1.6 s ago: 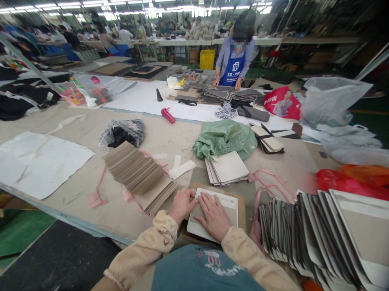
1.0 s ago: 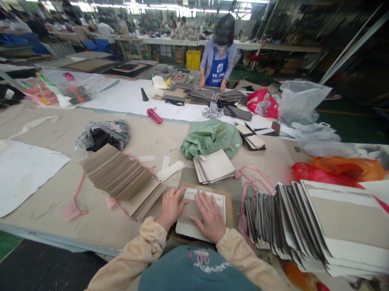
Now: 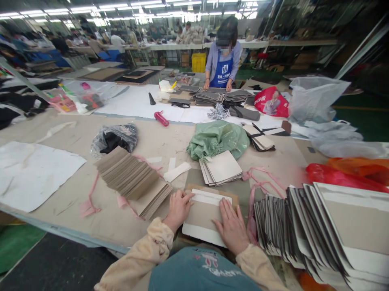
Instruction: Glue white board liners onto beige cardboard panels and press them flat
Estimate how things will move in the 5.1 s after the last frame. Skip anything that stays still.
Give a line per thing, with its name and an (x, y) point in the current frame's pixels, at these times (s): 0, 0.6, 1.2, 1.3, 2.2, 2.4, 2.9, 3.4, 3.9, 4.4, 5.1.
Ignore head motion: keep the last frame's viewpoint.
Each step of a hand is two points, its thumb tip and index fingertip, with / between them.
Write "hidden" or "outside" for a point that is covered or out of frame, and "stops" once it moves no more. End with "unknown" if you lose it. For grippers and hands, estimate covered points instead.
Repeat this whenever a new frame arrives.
white panel with beige cardboard glued on: (206, 217) (206, 217) (209, 217) (208, 216) (226, 244) (238, 261) outside outside outside outside outside
left hand: (191, 202)/(193, 195) (191, 202)/(193, 194) (190, 202)/(193, 194) (190, 201)/(193, 194) (202, 224)/(206, 215) (211, 238)/(214, 225) outside/(250, 266) outside outside outside (298, 288)/(295, 278)
right hand: (214, 219)/(220, 202) (215, 219)/(220, 201) (232, 216)/(239, 203) (229, 216)/(237, 202) (261, 239)/(252, 226) (277, 256)/(263, 233) outside/(312, 283) outside outside outside outside

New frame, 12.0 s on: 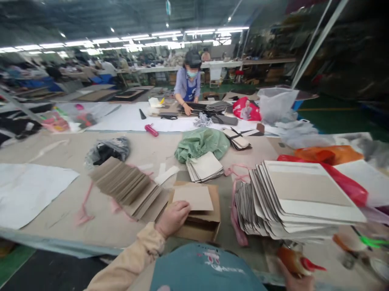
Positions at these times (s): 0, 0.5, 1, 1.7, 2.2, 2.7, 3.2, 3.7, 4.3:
amber glue bottle with red nozzle: hidden hidden (239, 242) (207, 218) (204, 217) (202, 209) (201, 196) (207, 196) (226, 201)
left hand: (188, 211)/(192, 208) (178, 215)/(181, 209) (172, 215)/(176, 210) (170, 215)/(173, 211) stops

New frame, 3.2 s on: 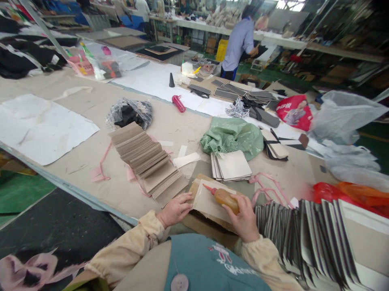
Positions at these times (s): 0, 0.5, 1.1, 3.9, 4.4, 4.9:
amber glue bottle with red nozzle: (226, 200) (231, 202) (250, 215) outside stops
left hand: (190, 209)/(194, 208) (190, 209)/(195, 208) (189, 208)/(194, 208) (211, 220)/(212, 218) (213, 225)/(214, 221) (214, 224)/(216, 217)
right hand: (227, 204)/(231, 196) (234, 207)/(240, 199) (254, 221)/(263, 215) unknown

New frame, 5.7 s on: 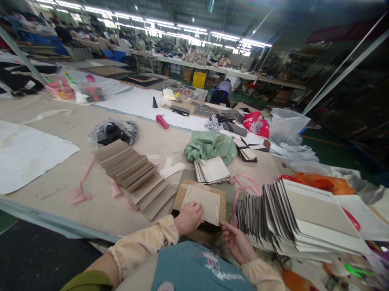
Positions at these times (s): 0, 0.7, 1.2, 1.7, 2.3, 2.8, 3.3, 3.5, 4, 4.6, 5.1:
beige cardboard sheet: (202, 204) (201, 201) (200, 168) (178, 169) (158, 177) (159, 172) (156, 179) (156, 182) (188, 183) (209, 191) (212, 201)
white board liner: (215, 170) (215, 170) (215, 170) (215, 170) (214, 169) (228, 162) (206, 207) stops
left hand: (203, 222)/(203, 213) (204, 217)/(202, 213) (190, 174)/(192, 173) (168, 173)/(166, 174) (147, 178)/(146, 179) (148, 174)/(146, 175) (144, 183)/(141, 183) (144, 187)/(142, 187) (178, 192)/(176, 194) (198, 207)/(197, 207) (187, 224)/(192, 216)
right hand: (224, 222)/(222, 222) (231, 218)/(224, 213) (224, 212)/(220, 209) (221, 186)/(223, 184) (225, 171)/(227, 173) (244, 162)/(247, 162) (194, 183)/(195, 181) (188, 185)/(188, 180) (214, 201)/(214, 202) (229, 206)/(232, 204) (234, 211)/(235, 206)

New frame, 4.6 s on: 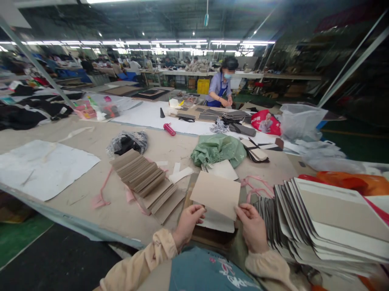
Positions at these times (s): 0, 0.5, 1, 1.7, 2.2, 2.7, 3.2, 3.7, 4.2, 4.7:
beige cardboard sheet: (216, 194) (219, 203) (213, 204) (211, 205) stops
left hand: (204, 210)/(204, 209) (195, 227)/(200, 219) (193, 200)/(192, 207) stops
right hand: (236, 209)/(240, 207) (242, 213)/(244, 209) (235, 213)/(236, 209) (229, 211)/(230, 212) stops

